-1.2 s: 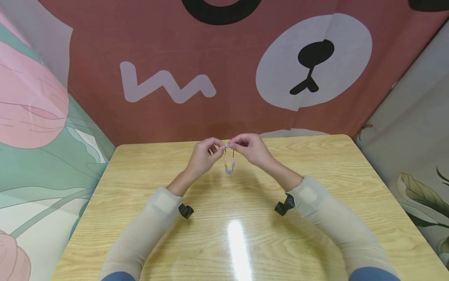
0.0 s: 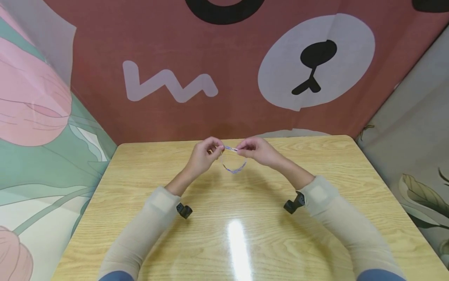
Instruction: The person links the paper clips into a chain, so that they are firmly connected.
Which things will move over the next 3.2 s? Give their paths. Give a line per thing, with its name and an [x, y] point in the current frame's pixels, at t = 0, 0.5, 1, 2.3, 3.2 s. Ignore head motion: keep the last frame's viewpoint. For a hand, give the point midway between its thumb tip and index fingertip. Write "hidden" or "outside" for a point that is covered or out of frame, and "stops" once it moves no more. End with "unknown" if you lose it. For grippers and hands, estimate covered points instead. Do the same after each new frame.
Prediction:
colorful paper clip chain loop: [234, 159] [237, 162] [241, 171] [240, 166] [240, 167]
left hand: [225, 148] [229, 153] [234, 162] [234, 154] [235, 155]
right hand: [239, 152] [247, 153] [252, 160] [247, 153] [248, 154]

